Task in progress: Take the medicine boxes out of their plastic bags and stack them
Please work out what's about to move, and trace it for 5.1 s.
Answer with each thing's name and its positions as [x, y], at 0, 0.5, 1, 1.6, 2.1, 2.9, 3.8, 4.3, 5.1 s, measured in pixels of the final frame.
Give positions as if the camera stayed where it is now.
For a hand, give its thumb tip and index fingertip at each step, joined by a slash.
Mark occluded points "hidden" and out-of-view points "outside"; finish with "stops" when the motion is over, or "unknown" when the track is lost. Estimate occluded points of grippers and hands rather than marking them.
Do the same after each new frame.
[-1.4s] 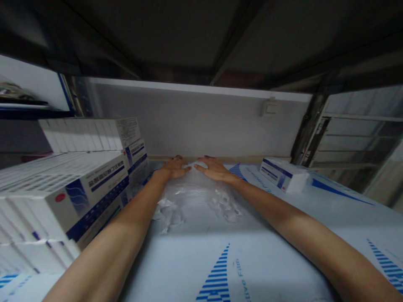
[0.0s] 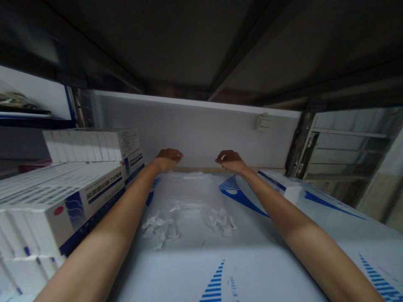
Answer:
bundle of white and blue medicine boxes: [282, 186] [278, 187] [274, 195] [264, 208] [264, 208] [264, 208] [264, 207] [264, 207] [259, 209]
clear plastic bag: [288, 188] [282, 185] [274, 190] [260, 203] [260, 202] [261, 199] [261, 194] [259, 200] [252, 212]
left hand: [180, 158]/[183, 159] [232, 193]/[237, 191] [254, 193]/[257, 182] [270, 199]/[271, 193] [269, 200]/[269, 196] [265, 192]/[274, 182] [280, 182]/[261, 185] [252, 197]/[250, 191] [245, 204]/[243, 184]
right hand: [216, 161]/[218, 162] [264, 175]/[267, 167] [274, 199]/[259, 178] [270, 197]/[255, 182] [268, 197]/[255, 186] [268, 187]/[259, 181] [287, 168]/[276, 167] [268, 188]/[263, 195] [250, 208]/[242, 193]

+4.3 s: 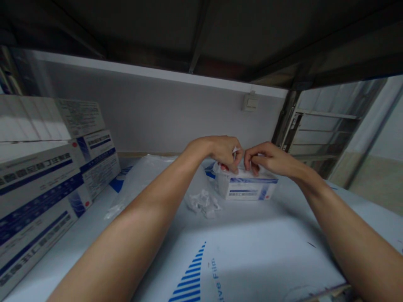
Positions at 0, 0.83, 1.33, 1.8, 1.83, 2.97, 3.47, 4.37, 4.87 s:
bundle of white and blue medicine boxes: [247, 184] [243, 186] [244, 183] [251, 168] [252, 168] [262, 126] [203, 62] outside outside
clear plastic bag: [243, 175] [236, 189] [238, 189] [243, 180] [244, 184] [246, 176] stops
left hand: [236, 174]/[234, 169] [229, 182]/[227, 163] [232, 187]/[231, 161] [237, 176]/[227, 155] [236, 177]/[225, 158] [245, 149]/[247, 104] unknown
right hand: [252, 164]/[248, 171] [234, 187]/[226, 173] [235, 184]/[228, 164] [257, 159]/[251, 145] [259, 158]/[252, 144] unknown

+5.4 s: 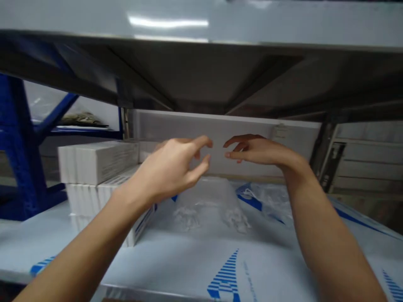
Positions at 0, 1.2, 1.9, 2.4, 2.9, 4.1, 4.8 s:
clear plastic bag: [274, 200] [264, 197] [281, 185] [278, 183] [276, 177] [239, 177] [259, 183]
left hand: [208, 159]/[212, 148] [259, 188]/[255, 180] [255, 181]/[251, 180] [256, 172]/[247, 167] [256, 175]/[248, 177] [250, 157]/[253, 148] [245, 167]/[245, 154]
right hand: [224, 155]/[223, 150] [263, 166]/[267, 169] [327, 143]/[329, 155] [326, 141]/[328, 145] [307, 138]/[317, 144] [248, 161]/[250, 161] [262, 153]/[267, 150]

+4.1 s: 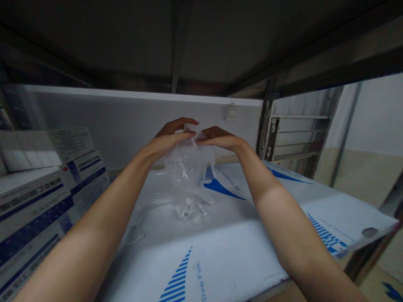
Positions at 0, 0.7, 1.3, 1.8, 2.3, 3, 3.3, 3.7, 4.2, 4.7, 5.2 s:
clear plastic bag: [189, 162] [213, 164] [204, 164] [187, 156] [165, 163] [159, 188] [161, 195] [158, 195] [158, 196] [162, 192] [161, 192]
left hand: [195, 136]/[198, 125] [193, 149]/[193, 134] [185, 146]/[185, 143] [161, 132]/[165, 130] unknown
right hand: [195, 141]/[199, 142] [214, 132]/[217, 128] [209, 130]/[216, 136] [203, 161]/[205, 154] [186, 147]/[184, 132] [173, 162]/[178, 156] [155, 170]/[164, 163] [152, 186]/[167, 173] [152, 188]/[168, 177] [181, 169]/[178, 169] [180, 171]/[180, 173]

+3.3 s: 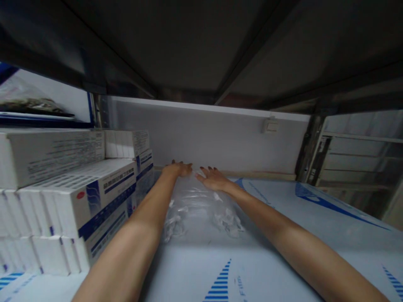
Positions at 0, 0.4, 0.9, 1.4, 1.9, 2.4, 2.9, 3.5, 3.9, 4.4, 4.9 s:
right hand: [194, 173]/[200, 168] [189, 187]/[200, 177] [189, 190]/[200, 182] [215, 176]/[211, 175] [213, 178]/[211, 180] [212, 181]/[211, 183] [211, 183]/[210, 185] [211, 185]/[210, 186] [211, 183]/[210, 186] [211, 184]/[211, 187] [209, 187]/[210, 186]

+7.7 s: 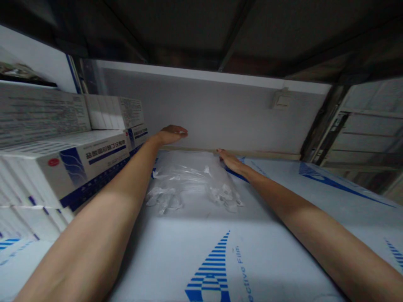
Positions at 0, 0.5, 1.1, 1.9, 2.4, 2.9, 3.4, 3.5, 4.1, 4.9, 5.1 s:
clear plastic bag: [190, 171] [190, 171] [199, 173] [198, 173] [197, 174] [200, 169] [198, 170] [197, 170] [197, 171] [201, 167] [200, 165]
left hand: [189, 134]/[187, 133] [208, 131]/[215, 125] [200, 188]/[202, 179] [199, 194]/[201, 182] [202, 191]/[196, 180] [188, 171]/[193, 169] [171, 173]/[184, 171] [171, 171]/[183, 170] [170, 170]/[186, 164] [185, 169]/[192, 157] [181, 172]/[202, 154]
right hand: [219, 149]/[214, 150] [209, 145]/[204, 141] [224, 185]/[214, 171] [215, 194]/[204, 177] [218, 190]/[209, 178] [232, 164]/[230, 164] [230, 176]/[224, 174] [228, 185]/[220, 179] [225, 183]/[220, 154] [237, 177]/[221, 163] [234, 181]/[216, 174]

